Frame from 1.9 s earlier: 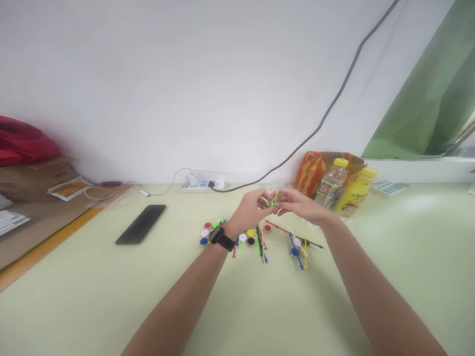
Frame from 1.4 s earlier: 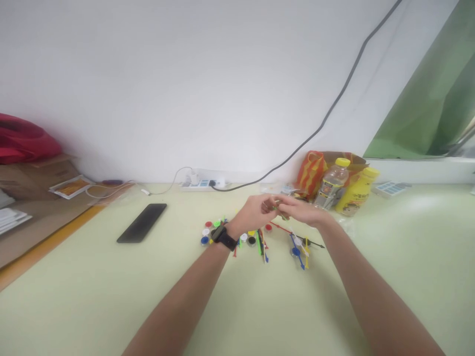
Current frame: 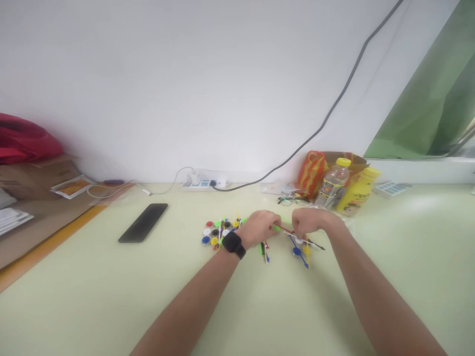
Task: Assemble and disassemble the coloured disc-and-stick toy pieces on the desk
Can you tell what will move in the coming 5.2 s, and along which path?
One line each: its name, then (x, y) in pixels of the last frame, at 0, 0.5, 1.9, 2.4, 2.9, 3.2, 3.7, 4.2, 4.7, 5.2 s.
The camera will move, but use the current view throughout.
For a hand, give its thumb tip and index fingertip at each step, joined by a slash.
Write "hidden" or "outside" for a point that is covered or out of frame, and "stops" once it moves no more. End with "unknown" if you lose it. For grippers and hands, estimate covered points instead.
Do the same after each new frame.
white disc: (298, 239) (298, 235) (273, 237) stops
black disc: (307, 242) (307, 242) (306, 241) (306, 232) (282, 214) (278, 203) (278, 205) stops
black stick: (314, 243) (314, 243) (312, 245) (309, 232) (282, 211) (278, 200) (278, 204) stops
left hand: (277, 232)/(279, 230) (276, 232)/(277, 229) (275, 243)/(277, 239) (275, 239)/(278, 232) (292, 221)/(289, 213) (284, 208)/(284, 207) (285, 208)/(277, 201) (282, 202)/(268, 198) (283, 205)/(272, 202) (283, 202)/(273, 201)
right hand: (303, 242)/(303, 241) (301, 237)/(297, 233) (304, 239)/(309, 233) (304, 227)/(312, 225) (284, 210)/(287, 209) (278, 206)/(281, 203) (278, 207)/(278, 207) stops

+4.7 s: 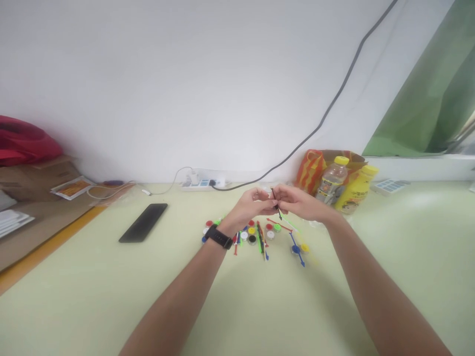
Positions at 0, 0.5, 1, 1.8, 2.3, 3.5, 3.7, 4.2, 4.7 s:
black disc: (276, 207) (276, 206) (277, 206) (277, 204) hidden (280, 251) stops
black stick: (277, 204) (278, 203) (277, 205) (277, 199) (293, 224) hidden hidden hidden hidden
left hand: (280, 202)/(270, 200) (281, 200)/(271, 199) (282, 205)/(274, 202) (283, 203)/(279, 205) (289, 236)/(286, 228) (290, 250)/(291, 240) (289, 246)/(289, 239) (290, 246)/(290, 241) (290, 248)/(291, 245)
right hand: (277, 206)/(276, 204) (277, 203)/(275, 205) (275, 207)/(275, 205) (278, 203)/(273, 200) (289, 218)/(291, 218) (299, 235)/(291, 237) (299, 235)/(290, 237) (298, 232)/(291, 233) (298, 231)/(291, 232)

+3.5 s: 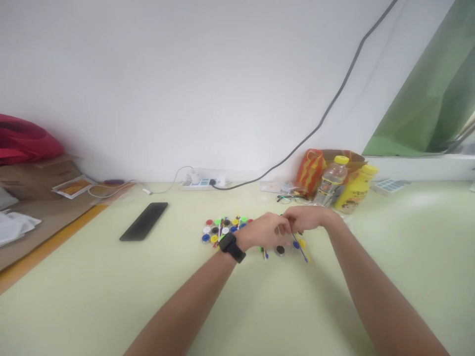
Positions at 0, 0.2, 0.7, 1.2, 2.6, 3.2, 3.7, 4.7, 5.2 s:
blue disc: (296, 244) (295, 244) (294, 241) (294, 239) (282, 201) (281, 215) (278, 210) hidden hidden
blue stick: (300, 246) (300, 246) (297, 245) (298, 244) (282, 203) (282, 221) (280, 217) hidden hidden
yellow disc: (302, 244) (301, 244) (299, 242) (300, 240) (287, 220) (286, 223) (283, 221) (279, 212) (275, 198)
yellow stick: (306, 251) (306, 251) (300, 249) (301, 247) (287, 227) (285, 230) (283, 227) (274, 212) (273, 200)
left hand: (290, 249)/(290, 239) (289, 245)/(289, 238) (290, 245)/(290, 240) (290, 247)/(291, 245) (288, 212)/(285, 215) (279, 203)/(287, 217) (284, 216)/(282, 215) (264, 201)/(271, 209) (272, 194)/(272, 206)
right hand: (299, 234)/(290, 237) (299, 234)/(290, 237) (297, 231)/(291, 233) (298, 231)/(290, 231) (280, 205)/(278, 206) (279, 208)/(276, 208) (278, 207)/(275, 206) (279, 198)/(277, 195) (282, 195)/(280, 190)

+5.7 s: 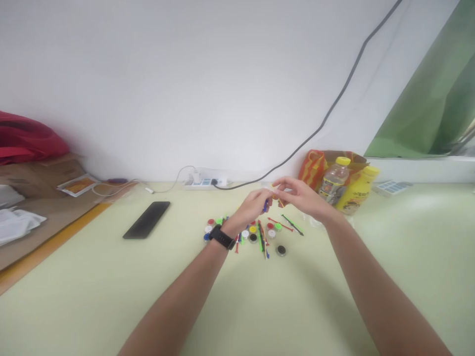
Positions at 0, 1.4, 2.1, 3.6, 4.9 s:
blue disc: (266, 206) hidden hidden hidden (287, 248)
blue stick: (265, 207) hidden hidden (274, 220) (288, 247)
left hand: (274, 195)/(271, 205) (278, 194)/(276, 208) (281, 195)/(276, 207) (282, 195)/(278, 192) (270, 260)/(271, 246)
right hand: (274, 192)/(273, 188) (273, 205)/(271, 207) (273, 206)/(269, 199) (274, 213)/(277, 214) (287, 249)/(282, 246)

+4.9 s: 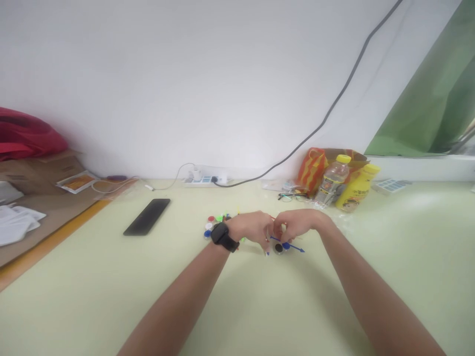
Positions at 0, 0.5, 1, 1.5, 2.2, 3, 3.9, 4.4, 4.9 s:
white disc: hidden hidden hidden hidden hidden hidden (268, 225) (267, 214) (272, 215)
left hand: (270, 256)/(271, 243) (271, 256)/(272, 243) (270, 257)/(270, 245) (265, 252)/(270, 245) (269, 247)/(263, 242) (266, 241)/(265, 236) (267, 228)/(272, 225) (270, 219)/(267, 214) (273, 221)/(273, 217)
right hand: (287, 245)/(281, 243) (285, 242)/(279, 241) (276, 245)/(274, 241) (278, 243)/(274, 237) (284, 229)/(283, 228) (291, 218)/(289, 218) (293, 218)/(292, 218) (292, 222)/(292, 221) (291, 221)/(286, 218)

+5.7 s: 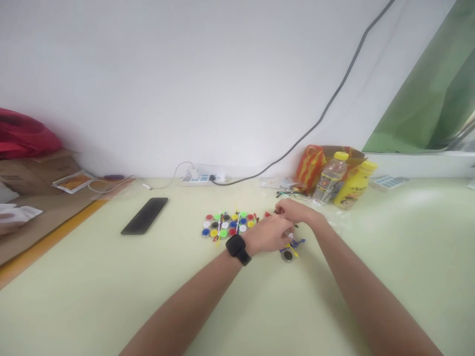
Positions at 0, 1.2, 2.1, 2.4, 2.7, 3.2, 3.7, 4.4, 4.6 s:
white disc: (290, 236) (255, 195) (261, 192) (261, 191) (261, 188) (262, 183) (261, 181) (268, 209) hidden
left hand: (289, 238)/(292, 240) (260, 201)/(259, 196) (266, 197)/(265, 190) (265, 195)/(262, 193) (266, 193)/(261, 192) (262, 184)/(262, 182) (263, 185)/(260, 180) (274, 216)/(278, 210) (275, 224)/(278, 224)
right hand: (281, 218)/(282, 219) (274, 180)/(272, 184) (263, 194)/(265, 192) (263, 191)/(268, 193) (267, 188)/(269, 191) (277, 173)/(273, 181) (275, 174)/(280, 196) (289, 201)/(292, 204) (297, 210)/(297, 208)

